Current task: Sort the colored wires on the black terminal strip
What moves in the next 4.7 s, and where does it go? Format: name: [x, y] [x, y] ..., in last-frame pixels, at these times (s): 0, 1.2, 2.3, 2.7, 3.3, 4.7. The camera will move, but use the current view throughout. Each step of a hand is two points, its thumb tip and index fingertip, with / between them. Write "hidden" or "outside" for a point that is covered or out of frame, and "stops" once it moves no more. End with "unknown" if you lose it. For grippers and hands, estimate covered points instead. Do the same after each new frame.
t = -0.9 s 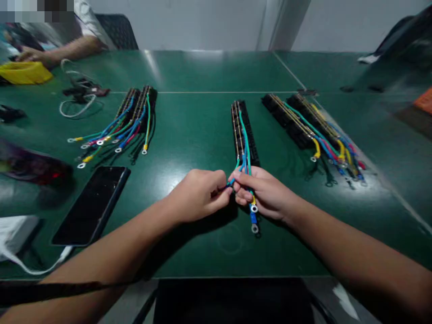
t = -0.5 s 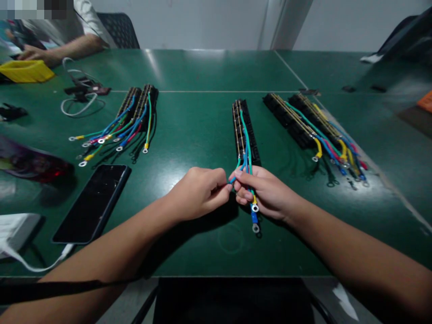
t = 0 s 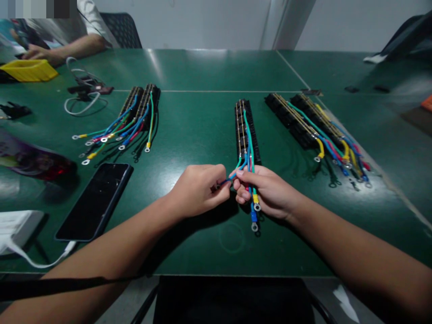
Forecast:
left hand: [227, 184]/[219, 189] [234, 187]/[222, 192] [221, 170]/[222, 171] [217, 170]/[217, 172] [219, 176]/[220, 181] [239, 191]/[230, 189]
right hand: [233, 173]/[237, 180] [234, 174]/[238, 179] [236, 178]/[240, 179] [236, 177]/[243, 179] [235, 169]/[225, 168] [231, 171]/[235, 181]

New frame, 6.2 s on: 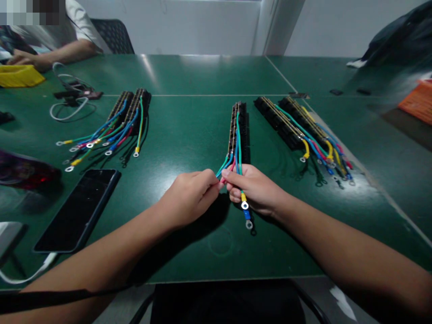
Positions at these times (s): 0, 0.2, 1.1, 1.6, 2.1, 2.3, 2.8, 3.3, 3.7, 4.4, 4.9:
left hand: [219, 184]/[213, 190] [221, 187]/[214, 189] [224, 187]/[217, 192] [226, 187]/[217, 192] [228, 189]/[218, 191] [226, 184]/[219, 190] [228, 182]/[220, 195] [227, 190]/[218, 201] [225, 189]/[217, 200] stops

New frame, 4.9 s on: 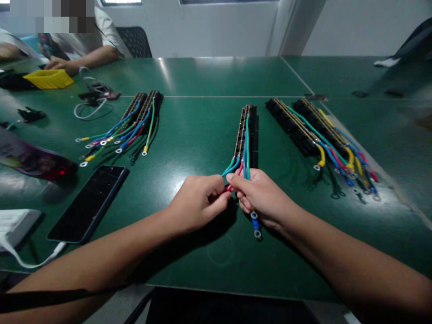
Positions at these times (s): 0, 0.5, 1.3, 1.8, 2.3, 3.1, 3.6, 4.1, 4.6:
left hand: [228, 194]/[219, 202] [229, 194]/[219, 202] [228, 194]/[220, 200] [226, 193]/[219, 200] [228, 194]/[219, 201] [228, 202]/[231, 196] [230, 204]/[226, 200] [231, 202]/[223, 201] [232, 199]/[222, 198]
right hand: [227, 176]/[231, 184] [226, 175]/[231, 183] [225, 176]/[231, 185] [224, 176]/[233, 185] [226, 177]/[232, 185] [225, 179]/[236, 189] [223, 182]/[232, 195] stops

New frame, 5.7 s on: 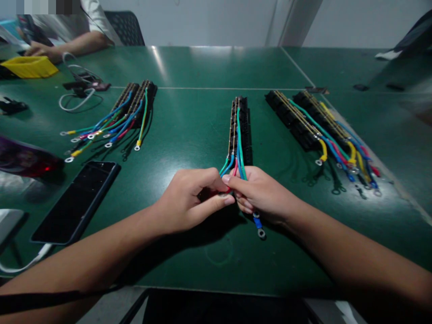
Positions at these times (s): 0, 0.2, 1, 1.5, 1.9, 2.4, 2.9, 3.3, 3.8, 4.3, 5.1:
left hand: [232, 199]/[223, 198] [232, 199]/[224, 198] [233, 204]/[225, 201] [233, 205]/[225, 202] [230, 193]/[220, 198] [229, 195]/[221, 194] [230, 195]/[221, 197] [233, 190]/[220, 196] [230, 200]/[222, 202] [232, 201]/[217, 202] [231, 206]/[216, 206]

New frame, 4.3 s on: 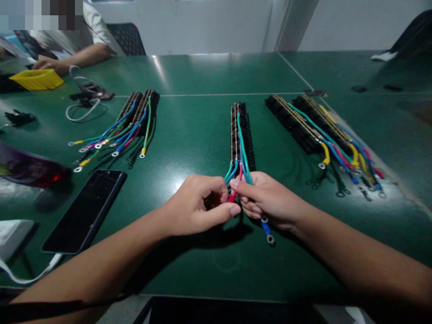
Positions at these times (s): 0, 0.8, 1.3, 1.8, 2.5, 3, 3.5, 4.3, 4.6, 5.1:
right hand: [226, 183]/[237, 197] [228, 181]/[244, 192] [229, 180]/[246, 192] [228, 181]/[244, 192] [228, 180]/[242, 190] stops

